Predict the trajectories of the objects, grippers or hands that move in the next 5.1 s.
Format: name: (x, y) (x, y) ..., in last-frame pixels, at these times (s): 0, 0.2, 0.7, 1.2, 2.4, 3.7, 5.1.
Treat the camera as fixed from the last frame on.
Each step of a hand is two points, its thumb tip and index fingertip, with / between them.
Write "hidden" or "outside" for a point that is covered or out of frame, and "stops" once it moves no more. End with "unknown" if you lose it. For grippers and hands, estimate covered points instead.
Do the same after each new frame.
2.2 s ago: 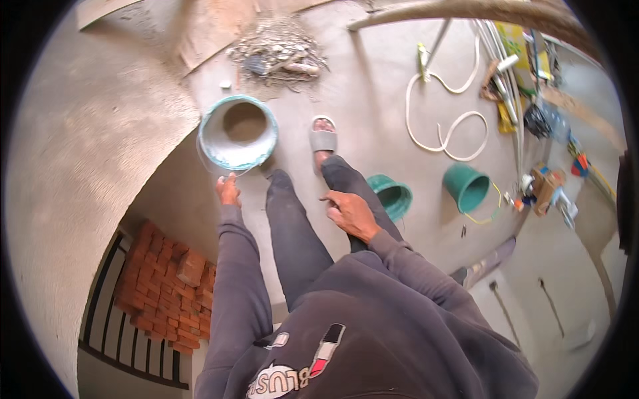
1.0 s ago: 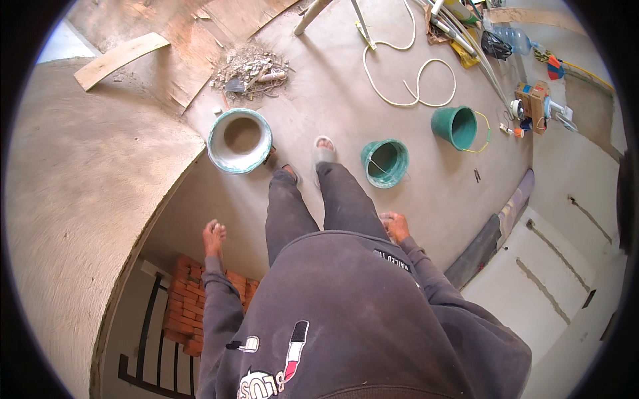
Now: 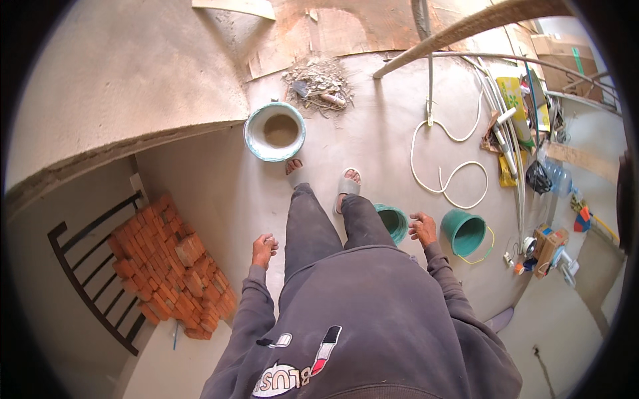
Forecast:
left hand: (271, 240)/(272, 235) (272, 236)/(271, 231) (287, 238)/(287, 239) (285, 237)/(285, 239) (261, 160)/(257, 162) (273, 137)/(269, 142) (273, 128)/(269, 133)
right hand: (415, 225)/(411, 217) (412, 224)/(408, 214) (344, 246)/(344, 243) (343, 239)/(342, 240) (343, 183)/(341, 179) (345, 177)/(344, 171) (367, 192)/(364, 180)

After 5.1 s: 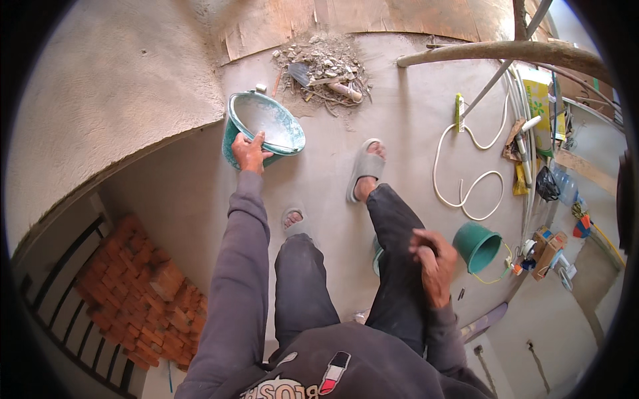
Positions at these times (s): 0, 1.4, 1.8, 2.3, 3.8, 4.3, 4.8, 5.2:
green plastic bucket with cement-stained interior: (262, 128) (242, 131) (239, 129) (242, 122) (252, 121) (254, 115) (261, 100) (262, 98)
left hand: (263, 132)/(256, 140) (245, 189)/(237, 172) (245, 193)/(236, 172) (246, 188)/(238, 169) (236, 111)/(220, 102) (242, 86)/(228, 77) (255, 84)/(248, 70) (247, 84)/(241, 71)
right hand: (419, 252)/(416, 235) (409, 182)/(396, 166) (408, 156)/(397, 148) (376, 126)/(367, 123) (360, 98)/(357, 88) (352, 98)/(354, 93) (360, 90)/(359, 84) (363, 90)/(359, 84)

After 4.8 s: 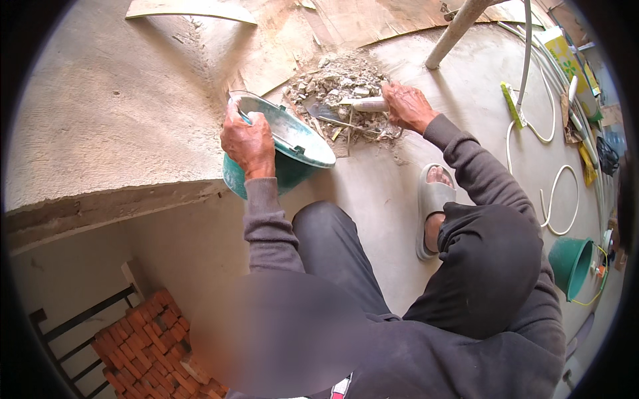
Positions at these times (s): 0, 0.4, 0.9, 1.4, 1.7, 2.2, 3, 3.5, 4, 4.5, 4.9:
metal trowel with wooden handle: (344, 104) (348, 109) (352, 114) (347, 110) (362, 107) (364, 81) (426, 72) (427, 107) (406, 126) (371, 130) (338, 109)
left hand: (251, 115)/(241, 102) (244, 119)/(234, 106) (244, 121)/(233, 108) (242, 119)/(232, 107) (243, 119)/(233, 105) (242, 118)/(232, 105) (242, 118)/(230, 109) (244, 118)/(227, 112) (257, 111)/(242, 102) (248, 117)/(237, 105) (247, 117)/(234, 105)
right hand: (394, 104)/(390, 97) (398, 107)/(391, 102) (391, 114)/(390, 112) (379, 117)/(387, 118) (385, 123)/(377, 130) (383, 115)/(384, 99) (419, 111)/(411, 94) (438, 135)/(435, 122) (415, 144)/(410, 137) (387, 144)/(379, 139) (366, 129)/(354, 115)

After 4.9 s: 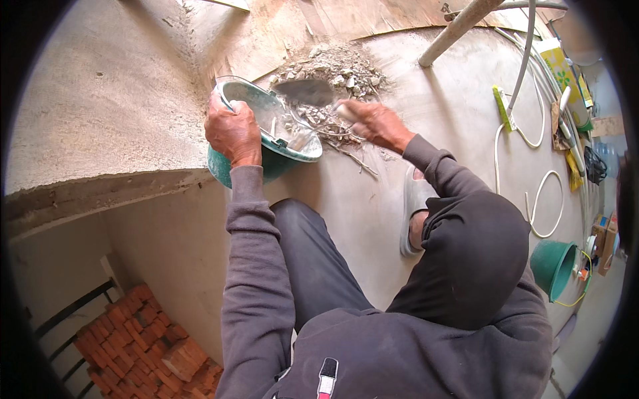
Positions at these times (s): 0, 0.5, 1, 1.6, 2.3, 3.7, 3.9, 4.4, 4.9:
metal trowel with wooden handle: (327, 100) (391, 93) (346, 112) (399, 68) (363, 98) (385, 118) (416, 124) (351, 123) (341, 116)
right hand: (356, 121)/(345, 107) (400, 111)/(395, 104) (370, 133)/(358, 124) (403, 86)/(403, 81) (377, 116)/(368, 106) (412, 136)/(400, 120) (428, 151)/(422, 134) (366, 143)/(356, 131) (372, 138)/(352, 114)

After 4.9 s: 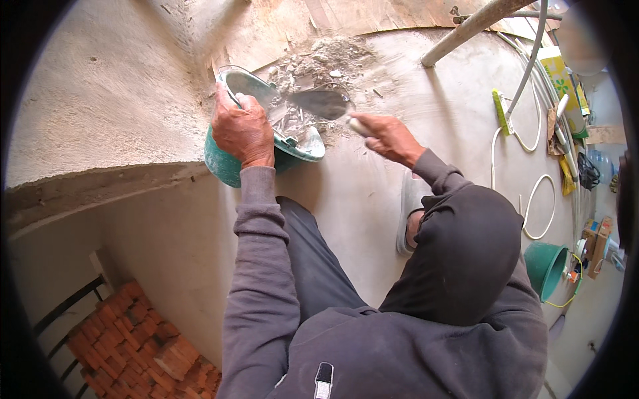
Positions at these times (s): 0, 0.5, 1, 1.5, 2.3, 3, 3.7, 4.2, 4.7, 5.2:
metal trowel with wooden handle: (339, 113) (366, 181) (356, 111) (338, 121) (376, 52) (343, 104) (368, 44) (342, 48) (376, 69) (336, 100)
right hand: (371, 137)/(351, 111) (400, 186)/(381, 170) (376, 124)/(367, 118) (373, 148)/(354, 120) (396, 75)/(388, 58) (368, 126)/(352, 108) (384, 67)/(381, 50) (370, 67)/(356, 52) (397, 92)/(385, 76) (359, 122)/(343, 105)

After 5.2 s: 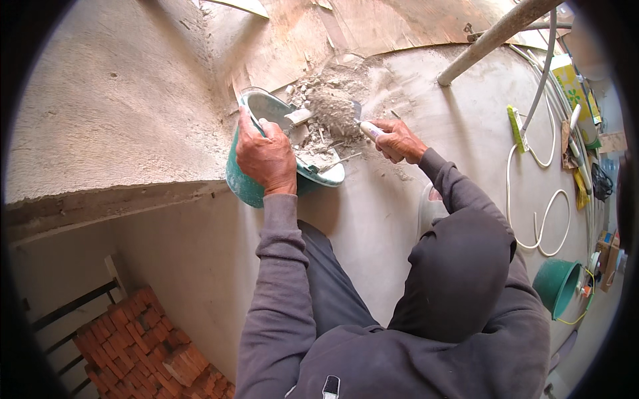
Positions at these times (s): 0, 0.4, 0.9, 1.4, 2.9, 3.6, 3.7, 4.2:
metal trowel with wooden handle: (358, 121) (336, 107) (380, 60) (369, 62) (326, 135) (367, 148) (360, 140) (317, 157)
left hand: (262, 120)/(244, 107) (263, 125)/(242, 111) (265, 125)/(244, 110) (264, 124)/(243, 110) (263, 125)/(242, 111) (275, 139)/(250, 121) stops
right hand: (381, 144)/(365, 126) (371, 135)/(352, 110) (400, 85)/(394, 68) (390, 85)/(383, 66) (374, 154)/(352, 131) (388, 176)/(378, 157) (378, 166)/(367, 147) (352, 177)/(330, 156)

